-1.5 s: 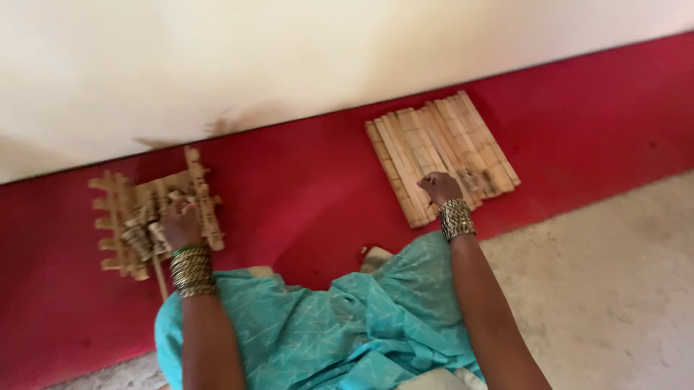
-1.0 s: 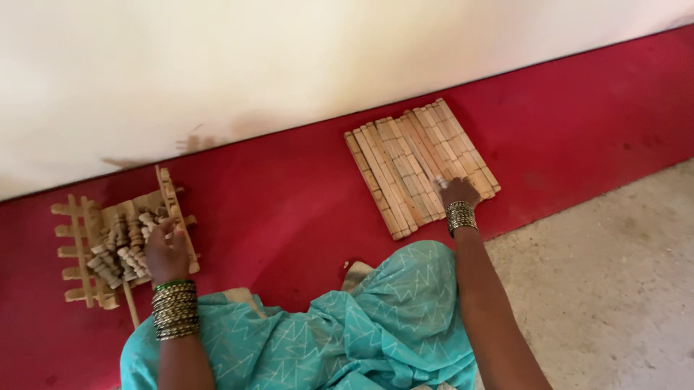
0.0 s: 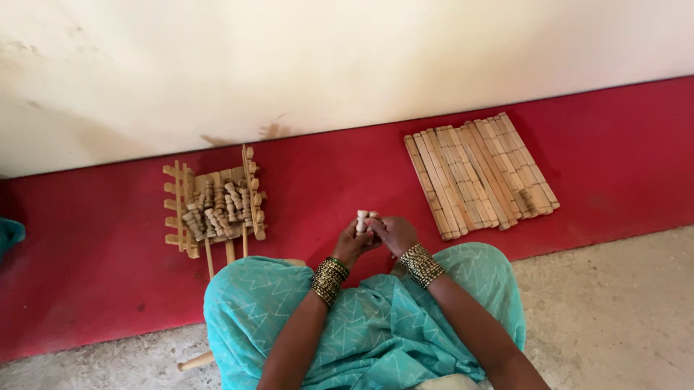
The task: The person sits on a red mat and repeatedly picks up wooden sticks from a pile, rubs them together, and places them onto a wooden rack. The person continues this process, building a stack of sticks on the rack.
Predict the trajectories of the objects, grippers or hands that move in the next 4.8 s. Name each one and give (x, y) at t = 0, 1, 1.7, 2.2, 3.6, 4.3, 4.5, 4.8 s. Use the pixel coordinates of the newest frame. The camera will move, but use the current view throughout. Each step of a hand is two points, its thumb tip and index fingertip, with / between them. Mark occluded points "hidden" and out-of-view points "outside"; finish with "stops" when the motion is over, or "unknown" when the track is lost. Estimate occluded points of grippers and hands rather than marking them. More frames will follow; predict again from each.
small turned wooden pegs: (364, 221) (381, 225) (200, 200) (223, 206) hidden hidden hidden hidden
small turned wooden pegs: (525, 202) (525, 202) (525, 202) (525, 202) (572, 184) (438, 218) (435, 222) (427, 231)
left hand: (376, 229)/(378, 213) (372, 229)/(380, 214) (227, 194)/(202, 197) (261, 211)/(219, 197) (337, 221)/(328, 191) (407, 240)/(400, 248) (408, 243)/(399, 242) (404, 239)/(400, 228)
right hand: (365, 216)/(374, 228) (386, 191)/(388, 194) (403, 205)/(410, 220) (477, 196)/(471, 198) (508, 183)/(516, 178) (383, 220)/(389, 211) (393, 216)/(400, 217) (402, 206)/(402, 230)

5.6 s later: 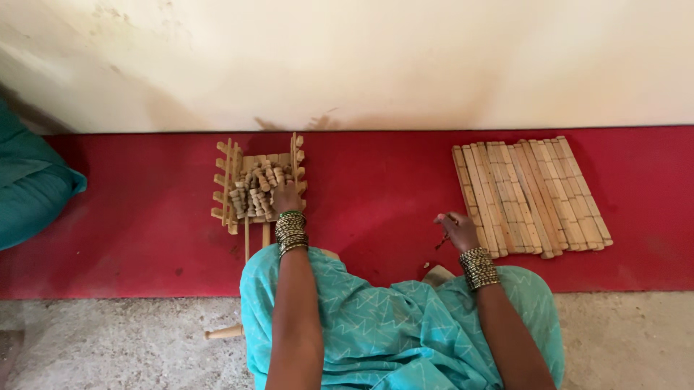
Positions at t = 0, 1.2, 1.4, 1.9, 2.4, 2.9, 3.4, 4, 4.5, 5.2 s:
long wooden stick: (471, 202) (471, 202) (453, 211) (354, 209) (391, 214) (388, 211) (389, 215) (384, 210) (393, 215) (390, 215)
left hand: (291, 168)/(289, 171) (310, 180)/(287, 172) (328, 187)/(309, 171) (326, 176)/(317, 165) (349, 182)/(361, 162) (349, 178)/(357, 153) (404, 209)/(401, 187) (395, 202)/(389, 193) (411, 212)/(406, 198) (403, 209)/(399, 195)
right hand: (435, 210)/(433, 218) (451, 220)/(471, 228) (429, 230)/(456, 218) (393, 233)/(391, 217) (370, 205)/(367, 190) (367, 208)/(384, 207) (454, 175)/(424, 187) (395, 209)/(391, 194) (429, 199)/(424, 189) (413, 204)/(412, 197)

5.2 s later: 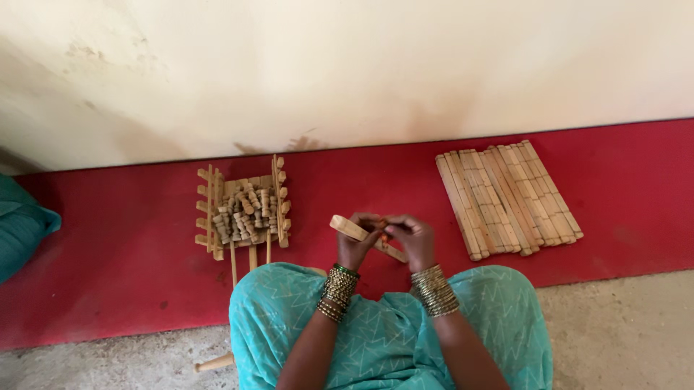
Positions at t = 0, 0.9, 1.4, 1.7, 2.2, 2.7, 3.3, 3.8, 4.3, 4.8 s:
long wooden stick: (369, 238) (368, 237) (369, 239) (369, 241) (349, 249) (360, 254) (358, 258) (358, 258) (357, 253) (353, 246)
left hand: (381, 231)/(376, 218) (380, 234)/(376, 221) (386, 236)/(380, 227) (378, 231)/(365, 203) (280, 216)/(297, 230) (305, 219)/(310, 223) (276, 229)/(308, 226) (293, 218)/(309, 225) (320, 221)/(337, 228) (320, 220)/(316, 217)
right hand: (390, 226)/(389, 218) (389, 231)/(383, 227) (389, 230)/(383, 227) (403, 225)/(402, 221) (400, 247)/(397, 245) (354, 250)/(355, 246) (364, 254)/(364, 248) (391, 260)/(391, 257) (370, 251)/(371, 248) (412, 262)/(411, 256)

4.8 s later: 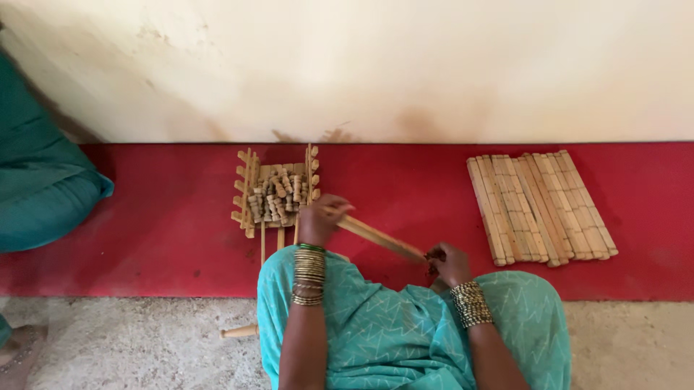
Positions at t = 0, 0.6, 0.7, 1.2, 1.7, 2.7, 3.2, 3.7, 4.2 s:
long wooden stick: (375, 235) (255, 201) (257, 197) (264, 202) stops
long wooden stick: (486, 212) (486, 212) (486, 212) (486, 212) (486, 212) (486, 212) (423, 197) (382, 216) (406, 231)
left hand: (347, 205)/(343, 202) (192, 177)/(194, 185) (194, 177)/(195, 186) (200, 195)/(197, 198) (236, 178)/(210, 176) (398, 235)/(390, 214) (398, 216)/(385, 199) (359, 197)/(347, 174) (376, 224)/(374, 183)
right hand: (430, 257)/(431, 252) (436, 251)/(437, 245) (437, 252)/(438, 246) (438, 252)/(439, 246) (501, 233)/(498, 227) (479, 231)/(484, 232) (420, 235)/(426, 232) (420, 243)/(419, 236) (387, 214)/(382, 200)

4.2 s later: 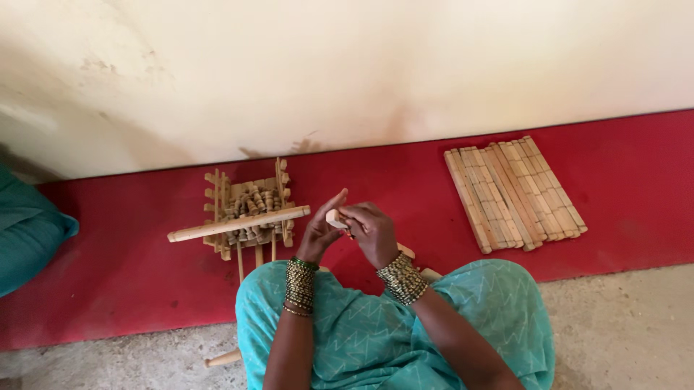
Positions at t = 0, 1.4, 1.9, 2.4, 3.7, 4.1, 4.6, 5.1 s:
long wooden stick: (370, 235) (350, 229) (368, 227) (361, 223) (232, 202) (231, 208) stops
long wooden stick: (466, 203) (466, 203) (466, 203) (466, 203) (466, 203) (466, 203) (462, 199) (447, 196)
left hand: (345, 231)/(339, 193) (331, 210)/(334, 208) (347, 223)/(349, 206) (343, 214)/(335, 205) (212, 201)/(213, 204) (267, 195)/(249, 187) (344, 221)/(338, 205) (359, 225)/(352, 208)
right hand: (353, 221)/(347, 209) (378, 237)/(376, 232) (372, 225)/(373, 218) (389, 232)/(389, 228) (392, 235)/(394, 229) (418, 214)/(421, 210) (477, 213)/(483, 213) (438, 211)/(452, 213)

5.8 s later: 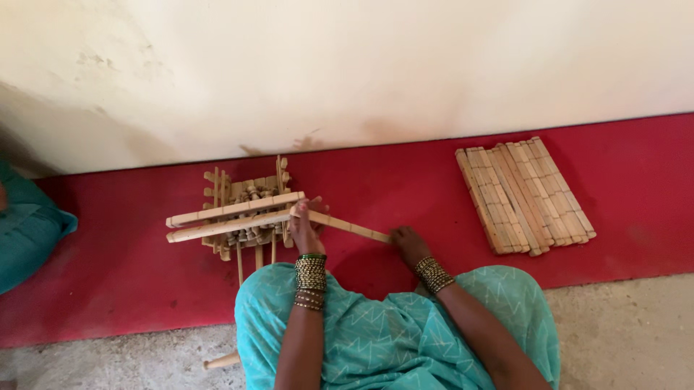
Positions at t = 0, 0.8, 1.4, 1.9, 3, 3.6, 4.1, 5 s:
long wooden stick: (343, 225) (359, 231) (360, 236) (349, 220) (241, 189) stops
long wooden stick: (479, 202) (479, 202) (479, 202) (479, 202) (479, 202) (469, 202) (396, 188) (383, 229)
left hand: (300, 203)/(305, 198) (303, 206)/(309, 190) (309, 207)/(321, 185) (358, 214)/(351, 206) (279, 186)/(276, 177) (322, 200)/(319, 189) (355, 202)/(346, 190) (328, 203)/(330, 182)
right hand: (393, 239)/(384, 225) (362, 230)/(359, 216) (319, 219)/(319, 198) (392, 241)/(396, 237) (475, 214)/(468, 211) (468, 228)/(483, 230) (422, 223)/(426, 216) (327, 225)/(324, 197)

